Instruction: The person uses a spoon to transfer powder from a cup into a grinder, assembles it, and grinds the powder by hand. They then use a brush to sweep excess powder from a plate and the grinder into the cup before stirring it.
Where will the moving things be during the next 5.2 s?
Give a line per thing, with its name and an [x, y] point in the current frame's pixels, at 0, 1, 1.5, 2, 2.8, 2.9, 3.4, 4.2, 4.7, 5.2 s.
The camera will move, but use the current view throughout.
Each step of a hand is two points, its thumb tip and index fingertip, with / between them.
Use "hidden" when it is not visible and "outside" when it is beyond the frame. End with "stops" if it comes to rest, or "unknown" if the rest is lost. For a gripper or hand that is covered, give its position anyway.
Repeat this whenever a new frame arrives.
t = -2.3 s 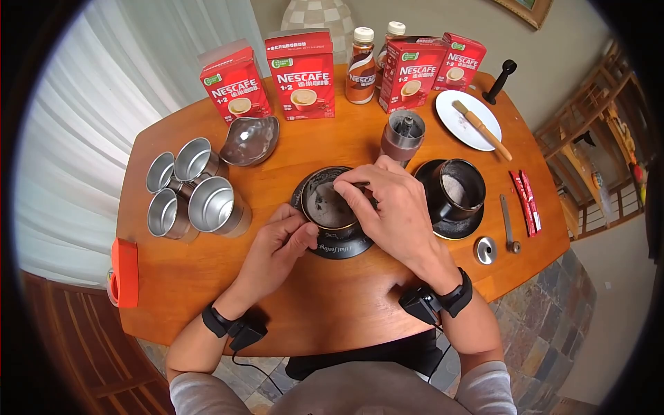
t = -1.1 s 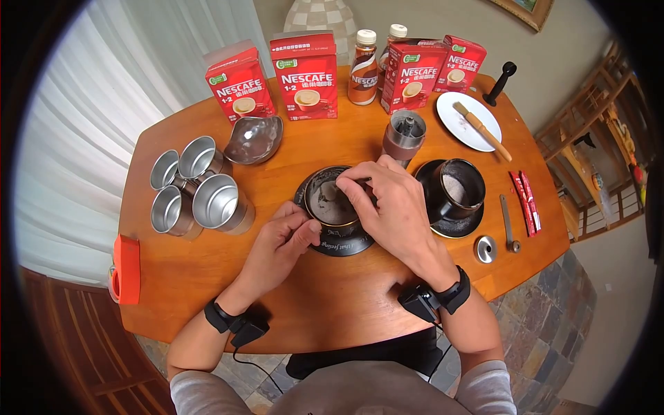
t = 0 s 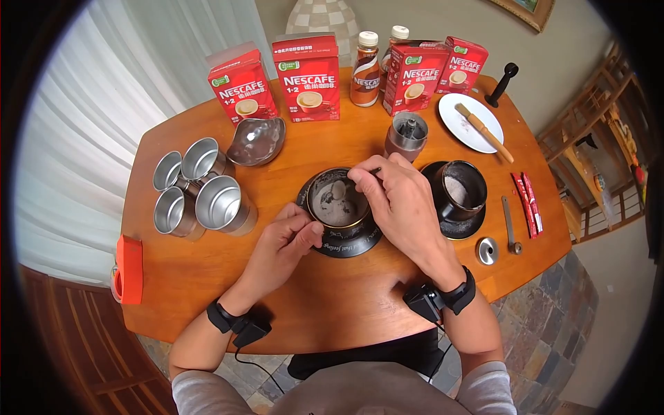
small metal spoon: [349, 184] [344, 200] [347, 195] [341, 196] [347, 195] [347, 199] [339, 193] [340, 196] [344, 197] [346, 188]
right hand: [355, 178]/[358, 178] [351, 189]/[349, 187] [354, 188]/[357, 186] [349, 192]/[351, 193] [354, 187]/[360, 189] [352, 190]/[357, 191] [351, 195]/[349, 190] [351, 199]/[350, 194] [353, 203]/[359, 200] [354, 189]/[360, 188]

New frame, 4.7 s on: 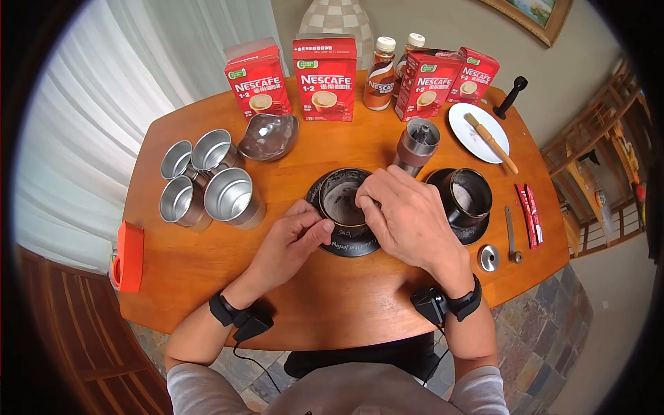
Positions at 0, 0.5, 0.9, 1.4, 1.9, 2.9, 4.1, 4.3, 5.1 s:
right hand: [365, 203]/[371, 200] [368, 189]/[374, 189] [363, 195]/[366, 192] [363, 195]/[366, 192] [366, 187]/[370, 186] stops

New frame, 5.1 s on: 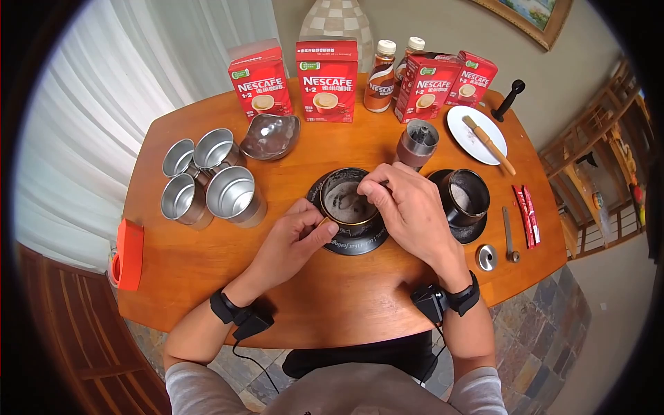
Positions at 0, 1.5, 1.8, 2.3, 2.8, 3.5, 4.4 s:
small metal spoon: [360, 195] [357, 196] [355, 198] [350, 198] [349, 203] [359, 199] [354, 190]
right hand: [365, 187]/[371, 186] [361, 190]/[367, 190] [360, 192]/[365, 193] [358, 196]/[364, 194] [353, 203]/[360, 200] [365, 190]/[370, 189] [362, 193]/[366, 191]

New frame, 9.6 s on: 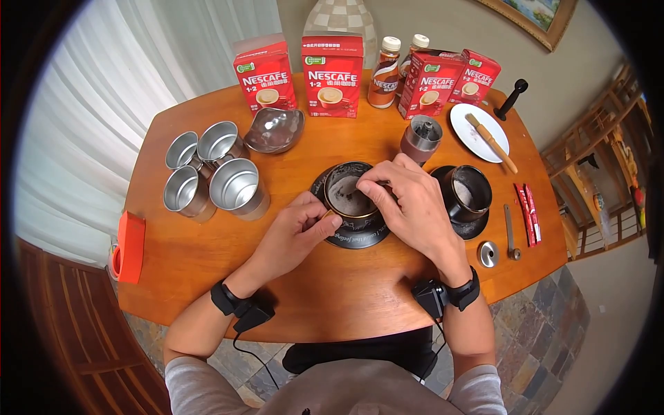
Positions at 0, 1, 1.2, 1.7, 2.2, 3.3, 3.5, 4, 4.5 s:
small metal spoon: [360, 189] [355, 194] [354, 194] [352, 198] [352, 198] [348, 201] [353, 191] stops
right hand: [365, 187]/[369, 186] [360, 195]/[362, 189] [359, 196]/[361, 189] [357, 198]/[359, 191] [356, 199]/[357, 194] [347, 206]/[351, 199] [357, 193]/[361, 186] [361, 187]/[365, 182] [361, 188]/[365, 186]

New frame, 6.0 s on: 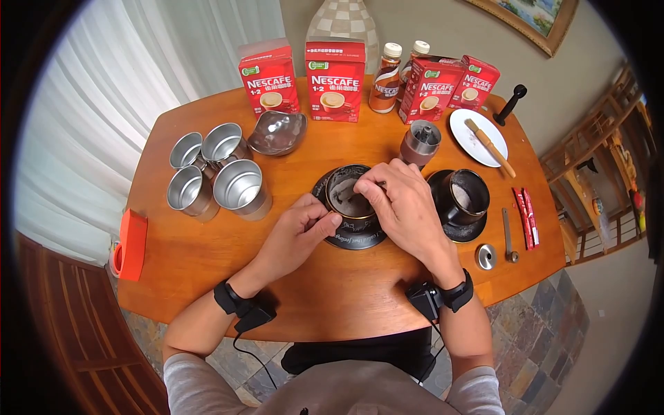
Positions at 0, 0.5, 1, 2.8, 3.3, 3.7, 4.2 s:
right hand: [362, 187]/[366, 186] [361, 189]/[365, 188] [364, 186]/[368, 189] [360, 193]/[363, 191] [351, 204]/[354, 199] stops

